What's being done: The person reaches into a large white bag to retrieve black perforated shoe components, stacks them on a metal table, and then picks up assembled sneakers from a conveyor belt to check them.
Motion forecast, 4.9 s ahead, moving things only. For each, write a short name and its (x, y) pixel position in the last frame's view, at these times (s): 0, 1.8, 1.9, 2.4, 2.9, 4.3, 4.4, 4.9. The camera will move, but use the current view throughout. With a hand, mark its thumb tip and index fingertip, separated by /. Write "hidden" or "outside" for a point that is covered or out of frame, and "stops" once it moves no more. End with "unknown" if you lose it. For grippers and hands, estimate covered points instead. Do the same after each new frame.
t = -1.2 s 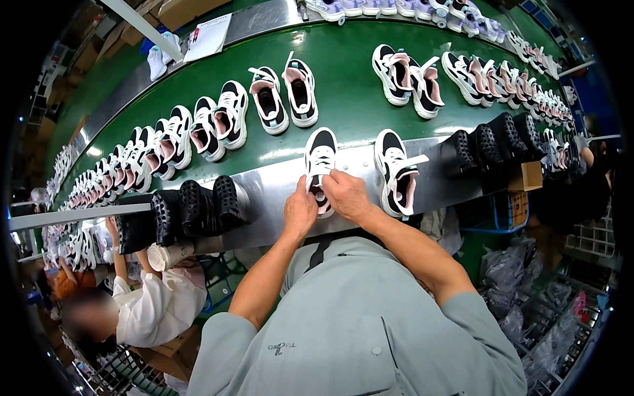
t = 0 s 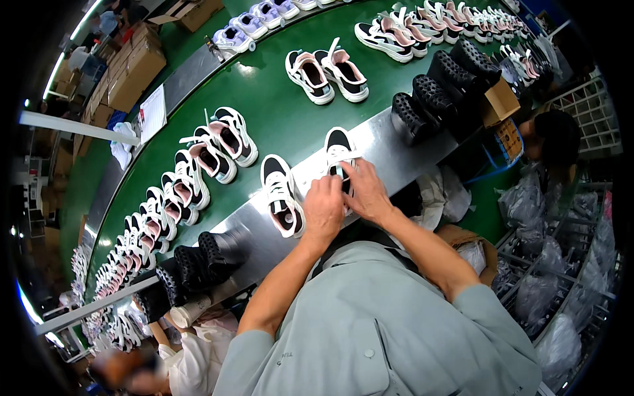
black and white sneaker: (281, 195) (281, 195) (281, 195) (288, 186) (288, 178) (251, 134) stops
black and white sneaker: (342, 160) (334, 171) (334, 171) (331, 168) (315, 167) (275, 120) stops
black and white sneaker: (310, 76) (310, 76) (310, 76) (310, 76) (310, 76) (322, 99) (326, 125) (309, 155)
black and white sneaker: (344, 74) (344, 74) (344, 74) (344, 74) (344, 74) (354, 101) (360, 131) (349, 129)
left hand: (339, 194)/(339, 180) (324, 181)/(328, 187) (324, 180)/(327, 187) (317, 218)/(318, 202) (329, 209)/(324, 193) (354, 138)/(348, 127) (356, 170)/(351, 157) (399, 181)/(394, 137)
right hand: (345, 192)/(344, 172) (339, 178)/(342, 183) (339, 179)/(342, 185) (349, 187)/(354, 179) (339, 178)/(339, 163) (463, 149)/(474, 142) (455, 123)/(471, 111) (431, 162)/(430, 133)

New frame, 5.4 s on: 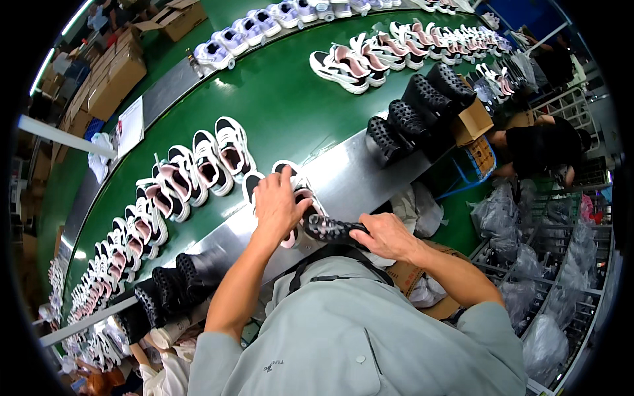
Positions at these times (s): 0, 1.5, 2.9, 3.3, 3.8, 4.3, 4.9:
black and white sneaker: (258, 195) (273, 203) (292, 180) (292, 180) (289, 195) (298, 192) (294, 190)
black and white sneaker: (300, 191) (325, 183) (323, 177) stops
black perforated shoe insert: hidden hidden (298, 242) (320, 229) hidden hidden hidden
left hand: (308, 201)/(295, 178) (316, 230)/(297, 222) (283, 211)/(278, 201) (296, 202)/(290, 196) (299, 181)/(289, 189) (291, 188)/(286, 178) (294, 207)/(279, 191)
right hand: (354, 235)/(367, 230) (335, 189)/(342, 181) (300, 243)/(296, 232) (326, 239)/(345, 227) (315, 206)/(315, 195) (308, 202)/(313, 189) (309, 185)/(296, 178)

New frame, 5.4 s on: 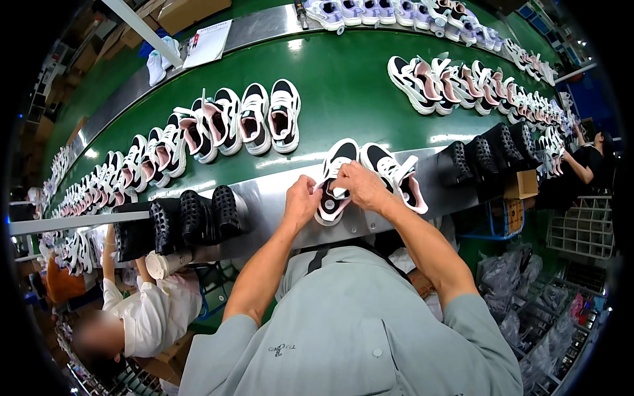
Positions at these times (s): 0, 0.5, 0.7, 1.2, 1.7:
black and white sneaker: (336, 181) (337, 176) (335, 183) (337, 188) (355, 198)
left hand: (322, 193)/(315, 185) (337, 200)/(343, 187) (335, 210)/(338, 204) (325, 218)/(312, 199) (327, 221)/(328, 191)
right hand: (350, 188)/(336, 187) (356, 174)/(352, 174) (361, 175)/(355, 179) (352, 178)/(350, 182) (367, 201)/(366, 203)

